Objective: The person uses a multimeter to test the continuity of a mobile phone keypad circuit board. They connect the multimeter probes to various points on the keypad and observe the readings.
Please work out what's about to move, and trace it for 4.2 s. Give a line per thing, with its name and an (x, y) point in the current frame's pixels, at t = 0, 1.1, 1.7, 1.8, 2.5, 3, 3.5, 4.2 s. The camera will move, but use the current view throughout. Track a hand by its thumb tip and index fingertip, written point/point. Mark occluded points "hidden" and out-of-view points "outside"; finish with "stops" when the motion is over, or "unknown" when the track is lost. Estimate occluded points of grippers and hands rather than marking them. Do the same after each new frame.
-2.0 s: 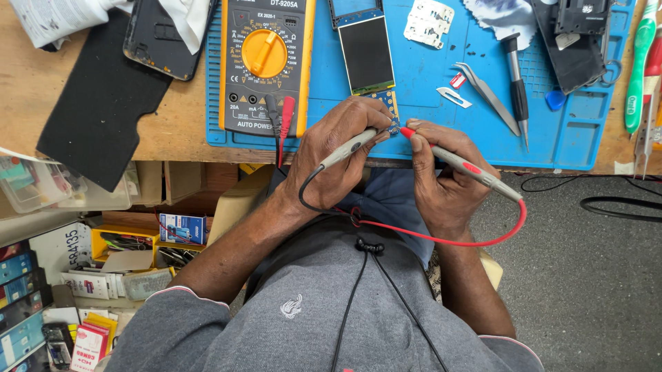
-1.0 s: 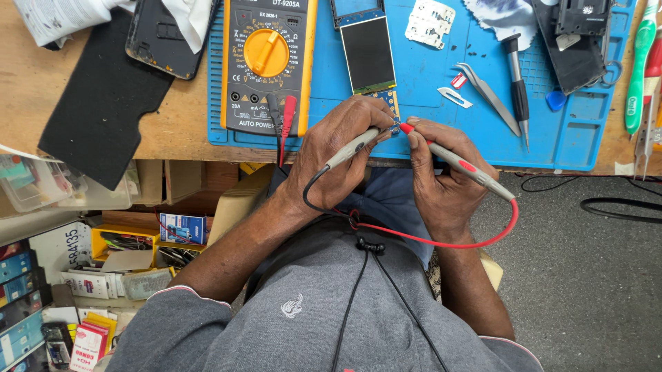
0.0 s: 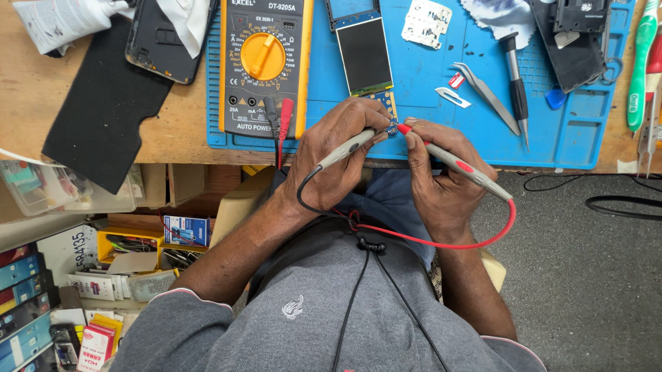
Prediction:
grey multimeter probe with black lead: (345, 149) (348, 147) (347, 147) (347, 147) (348, 147) (347, 147) (313, 168) (314, 170)
left hand: (385, 135)/(383, 122) (379, 132)/(382, 121) (382, 132)/(380, 122) (381, 132)/(380, 122) (381, 131)/(383, 123) (384, 132)/(381, 124) (358, 142)/(353, 133) (358, 150)/(354, 143)

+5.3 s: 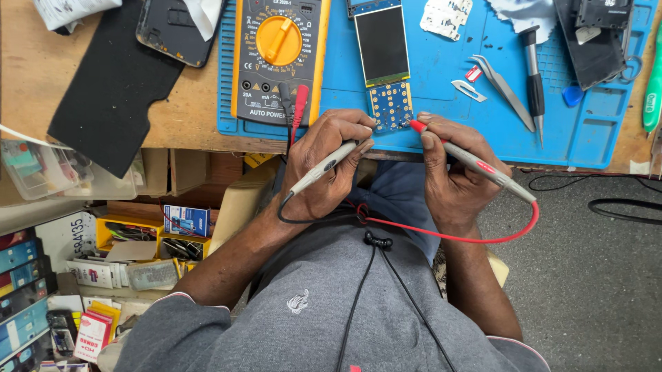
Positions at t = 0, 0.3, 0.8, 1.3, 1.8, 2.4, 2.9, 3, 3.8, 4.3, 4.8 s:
grey multimeter probe with black lead: (323, 166) (328, 167) (329, 166) (328, 166) (331, 167) (334, 167) (335, 166) (335, 166) (335, 166) (336, 165) (340, 169)
grey and red multimeter probe with red lead: (474, 162) (472, 159) (464, 154) (469, 156) (463, 157) (441, 154) (439, 153) (439, 153) (452, 150) (446, 152) (448, 161)
left hand: (370, 141)/(362, 133) (369, 139)/(363, 129) (366, 137)/(361, 125) (365, 136)/(359, 125) (364, 138)/(362, 124) (360, 135)/(361, 124) (359, 135)/(361, 125) (359, 135)/(361, 125) (356, 136)/(363, 123) (352, 138)/(361, 125) (349, 145)/(362, 127)
right hand: (427, 132)/(435, 127) (424, 132)/(434, 123) (414, 126)/(426, 115) (419, 128)/(429, 117) (413, 127)/(423, 117) (393, 126)/(396, 119) (392, 128)/(396, 119) (392, 128)/(396, 119) (405, 120)/(411, 113) stops

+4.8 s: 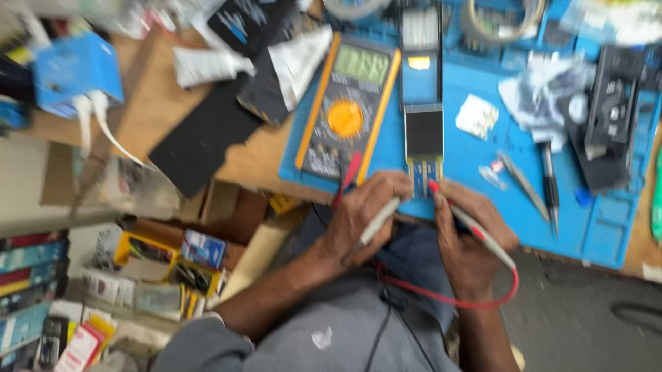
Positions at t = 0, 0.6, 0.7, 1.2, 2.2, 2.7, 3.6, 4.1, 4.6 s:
grey multimeter probe with black lead: (380, 220) (369, 211) stops
left hand: (389, 202)/(403, 189) (398, 192)/(400, 181) stops
right hand: (438, 193)/(444, 185) (435, 187)/(442, 181) (436, 187)/(442, 182) (432, 188)/(438, 183) (430, 188)/(436, 182) (423, 193)/(429, 188) stops

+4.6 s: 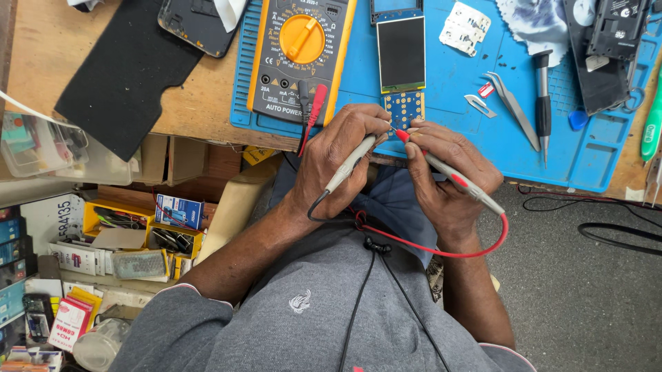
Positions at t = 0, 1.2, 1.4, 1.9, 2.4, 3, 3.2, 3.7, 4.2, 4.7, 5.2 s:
grey multimeter probe with black lead: (351, 163) (348, 164) (348, 165) (367, 156) (377, 150) (376, 152) (376, 152) (376, 154) (377, 152) (376, 153) (341, 156)
grey and red multimeter probe with red lead: (451, 174) (482, 160) (478, 163) (475, 164) (472, 164) (477, 164) stops
left hand: (376, 138)/(381, 125) (381, 137)/(380, 125) (378, 138)/(382, 125) (395, 133)/(404, 121) (402, 132)/(414, 120) (401, 131)/(411, 120) (402, 131)/(411, 121) (402, 132)/(411, 122) (399, 133)/(409, 122) (398, 132)/(408, 122) (392, 134)/(388, 122)
right hand: (406, 140)/(414, 135) (439, 127)/(445, 118) (436, 127)/(442, 120) (434, 128)/(441, 121) (430, 131)/(439, 122) (434, 131)/(441, 126) stops

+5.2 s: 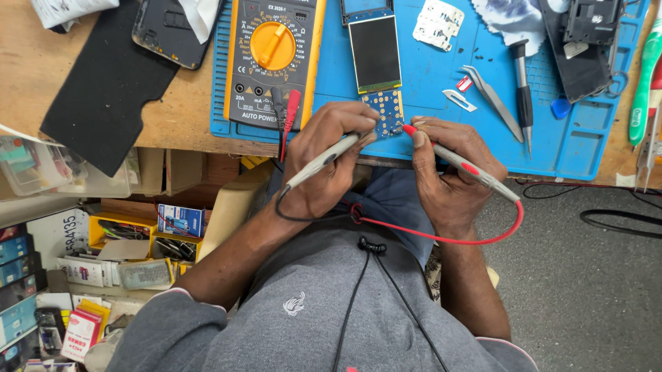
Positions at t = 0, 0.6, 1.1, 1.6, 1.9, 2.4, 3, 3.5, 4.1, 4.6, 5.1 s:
grey multimeter probe with black lead: (322, 160) (320, 169) (324, 169) (326, 169) (327, 168) (328, 168) (330, 175) (313, 180) (322, 177) (325, 173) (327, 171)
grey and red multimeter probe with red lead: (462, 164) (465, 163) (465, 165) (450, 169) (450, 168) (451, 169) (450, 177) (430, 189) (460, 189) (456, 185) (446, 185)
left hand: (373, 135)/(366, 124) (362, 145)/(359, 134) (362, 147)/(360, 136) (360, 147)/(360, 136) (361, 147)/(361, 136) (357, 150)/(362, 140) (354, 153)/(361, 142) (366, 154)/(357, 147) (356, 150)/(359, 142) stops
right hand: (416, 130)/(420, 129) (418, 128)/(423, 130) (419, 130)/(422, 131) (404, 137)/(411, 133) (403, 135)/(410, 133) (404, 137)/(410, 132) (408, 142)/(413, 138) (387, 160)/(399, 145) (418, 151)/(428, 145) (412, 150)/(420, 144) (406, 149)/(414, 143)

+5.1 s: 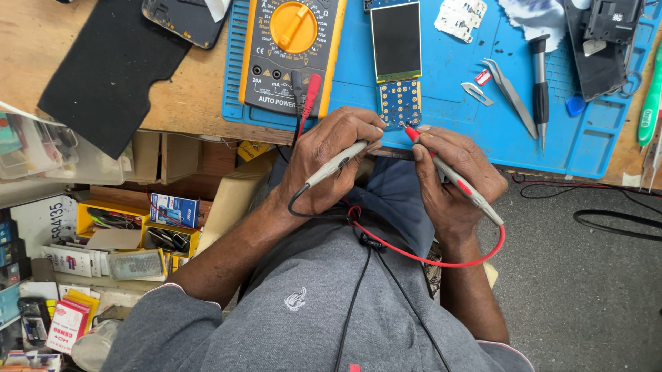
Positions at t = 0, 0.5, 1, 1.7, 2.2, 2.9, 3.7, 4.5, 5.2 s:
grey multimeter probe with black lead: (336, 162) (336, 162) (334, 161) (340, 163) (365, 152) (367, 152) (369, 145) (367, 137) (372, 142)
left hand: (369, 144)/(373, 134) (370, 143)/(372, 134) (369, 142)/(372, 135) (381, 140)/(384, 131) (404, 135)/(404, 126) (399, 135)/(404, 126) (399, 128)/(405, 118) (400, 120)/(404, 108) (391, 123)/(403, 110)
right hand: (415, 142)/(424, 136) (415, 142)/(424, 136) (423, 141)/(432, 133) stops

